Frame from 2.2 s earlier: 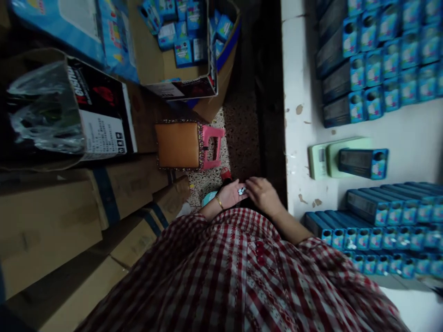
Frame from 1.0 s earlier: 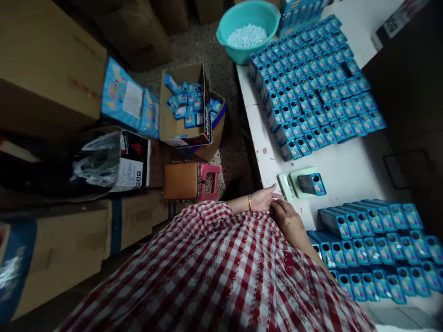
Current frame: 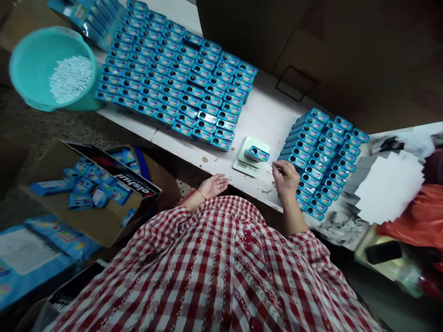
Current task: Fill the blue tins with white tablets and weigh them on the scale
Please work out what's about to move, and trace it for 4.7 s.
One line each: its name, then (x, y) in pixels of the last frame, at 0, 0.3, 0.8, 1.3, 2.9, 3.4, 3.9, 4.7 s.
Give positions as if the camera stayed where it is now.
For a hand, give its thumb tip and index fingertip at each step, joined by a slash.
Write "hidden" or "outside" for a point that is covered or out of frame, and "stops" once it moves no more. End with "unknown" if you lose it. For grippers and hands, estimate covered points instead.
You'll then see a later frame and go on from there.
left hand: (219, 175)/(225, 176) (224, 177)/(230, 177) (237, 177)/(246, 179) (221, 160)/(228, 162) (74, 75)/(65, 73) (87, 72)/(91, 76) unknown
right hand: (275, 167)/(272, 165) (272, 170)/(268, 168) (261, 174)/(255, 172) (254, 153)/(249, 151) unknown

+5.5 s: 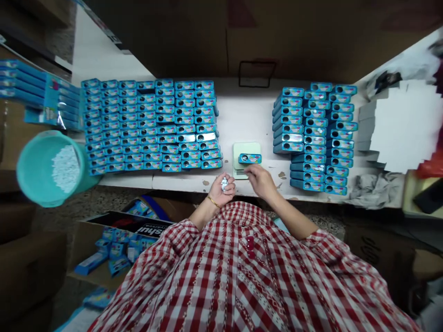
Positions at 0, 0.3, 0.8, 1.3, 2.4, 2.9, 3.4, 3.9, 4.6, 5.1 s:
blue tin: (250, 159) (250, 159) (250, 159) (250, 159) (250, 159) (250, 159) (245, 142) (223, 88) stops
blue tin: (290, 148) (290, 148) (290, 148) (290, 148) (290, 148) (290, 148) (290, 148) (290, 148) (283, 149) (246, 158)
handful of white tablets: (224, 184) (217, 185) (222, 192) (225, 195) (225, 189) (215, 190) (206, 193) (197, 198) (215, 190) (220, 187)
left hand: (225, 172)/(225, 179) (218, 173)/(218, 180) (227, 180)/(226, 187) (229, 182)/(229, 189) (226, 178)/(227, 182) (216, 179)/(216, 183) (206, 183)/(206, 186) (196, 189)/(196, 191) (216, 180)/(216, 183) (220, 178)/(222, 179)
right hand: (246, 175)/(241, 174) (246, 160)/(240, 160) (237, 179)/(233, 182) (232, 188)/(232, 191) (254, 158)/(246, 157) (268, 168)/(268, 158) (251, 143)/(248, 134) (243, 99)/(239, 82) (284, 155)/(284, 151) (233, 179)/(231, 174)

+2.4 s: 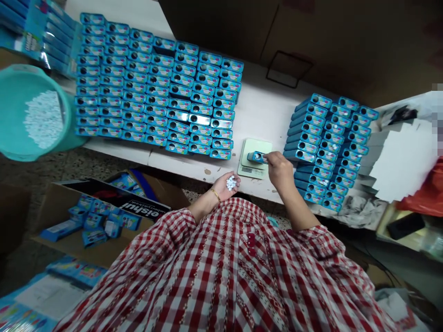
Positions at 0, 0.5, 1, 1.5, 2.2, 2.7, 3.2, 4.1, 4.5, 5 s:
blue tin: (258, 158) (258, 158) (263, 140) (253, 75) stops
blue tin: (302, 156) (302, 156) (302, 156) (302, 156) (297, 156) (264, 157) stops
handful of white tablets: (231, 184) (221, 182) (211, 184) (199, 187) (221, 183) (227, 180) (230, 178) (237, 173) (231, 189) (232, 188)
left hand: (234, 173)/(235, 177) (223, 171)/(224, 176) (212, 173)/(213, 176) (200, 177)/(200, 179) (223, 172)/(224, 176) (228, 171)/(231, 173) unknown
right hand: (271, 160)/(261, 157) (280, 172)/(282, 162) (268, 143)/(268, 132) (271, 94)/(273, 74) (297, 162)/(297, 159) (243, 176)/(241, 170) (232, 194)/(229, 192) (261, 158)/(257, 154) (237, 194)/(232, 188) (238, 193)/(234, 189)

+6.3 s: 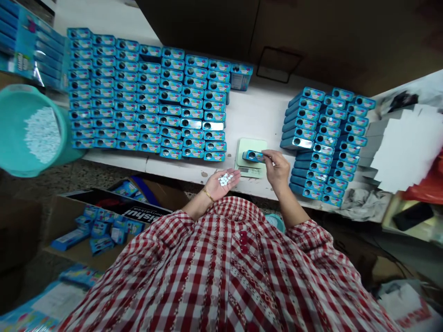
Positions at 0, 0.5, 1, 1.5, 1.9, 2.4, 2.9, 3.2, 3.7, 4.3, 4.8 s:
blue tin: (255, 156) (255, 156) (258, 141) (241, 82) stops
blue tin: (299, 143) (299, 143) (299, 143) (299, 143) (297, 144) (253, 158) (256, 156) (256, 156) (256, 156) (252, 132) (239, 95)
blue tin: (304, 133) (304, 133) (304, 133) (304, 133) (304, 133) (304, 133) (304, 133) (304, 133) (304, 133) (304, 133) (295, 124)
handful of white tablets: (226, 179) (210, 181) (214, 180) (205, 181) (216, 182) (224, 186) (222, 191) (224, 192) (229, 191) (219, 186) (210, 182)
left hand: (226, 172)/(232, 170) (212, 172)/(215, 172) (216, 173)/(220, 170) (208, 175)/(211, 172) (220, 176)/(223, 174) (227, 179)/(230, 178) (227, 180)/(234, 180) (228, 183)/(231, 183) (233, 183)/(236, 184) (220, 177)/(226, 178) (212, 175)/(216, 174)
right hand: (265, 156)/(261, 154) (260, 165)/(269, 148) (261, 146)/(262, 137) (277, 116)/(274, 106) (295, 149)/(294, 147) (259, 162)/(253, 162) (229, 195)/(222, 188) (232, 194)/(226, 188) (239, 193)/(234, 187) (255, 138)/(256, 128) (285, 124)/(285, 116)

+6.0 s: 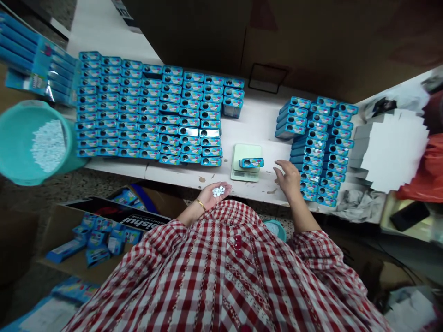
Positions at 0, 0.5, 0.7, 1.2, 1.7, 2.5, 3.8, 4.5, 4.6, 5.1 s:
blue tin: (252, 163) (252, 163) (251, 163) (246, 164) (252, 162) (262, 159) (247, 158) stops
handful of white tablets: (219, 191) (219, 189) (221, 186) (233, 167) (238, 164) (237, 166) (223, 194) (231, 175) (229, 177) (222, 185)
left hand: (221, 184)/(226, 183) (221, 183)/(226, 181) (222, 178)/(227, 177) (236, 157)/(242, 157) (241, 156)/(245, 155) (237, 158)/(240, 158) (226, 187)/(230, 185) (232, 168)/(239, 165) (230, 169)/(237, 167) (222, 177)/(229, 174)
right hand: (275, 168)/(274, 163) (264, 168)/(266, 156) (257, 167)/(258, 155) (246, 176)/(233, 170) (252, 174)/(240, 167) (266, 165)/(270, 156) (230, 195)/(225, 191) (247, 162)/(242, 159) (247, 159)/(242, 157) (261, 159)/(259, 158)

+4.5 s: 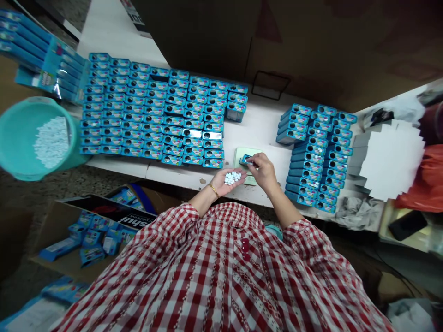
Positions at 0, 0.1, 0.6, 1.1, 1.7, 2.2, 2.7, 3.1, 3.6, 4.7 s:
handful of white tablets: (233, 178) (230, 180) (223, 187) (225, 195) (223, 194) (227, 194) (226, 189) (226, 188) (225, 197) (223, 194)
left hand: (233, 171)/(241, 169) (231, 172)/(238, 170) (223, 180)/(230, 177) (227, 188)/(233, 187) (227, 187)/(232, 185) (230, 188)/(236, 186) (228, 182)/(233, 180) (227, 181)/(233, 179) (230, 191)/(232, 190) (227, 188)/(232, 186)
right hand: (249, 166)/(244, 163) (249, 163)/(244, 160) (262, 163)/(260, 162) (239, 198)/(232, 198) (232, 197)/(225, 192) (236, 196)/(231, 193) (249, 160)/(245, 158) (256, 164)/(249, 160) (232, 200)/(228, 198) (242, 197)/(237, 194)

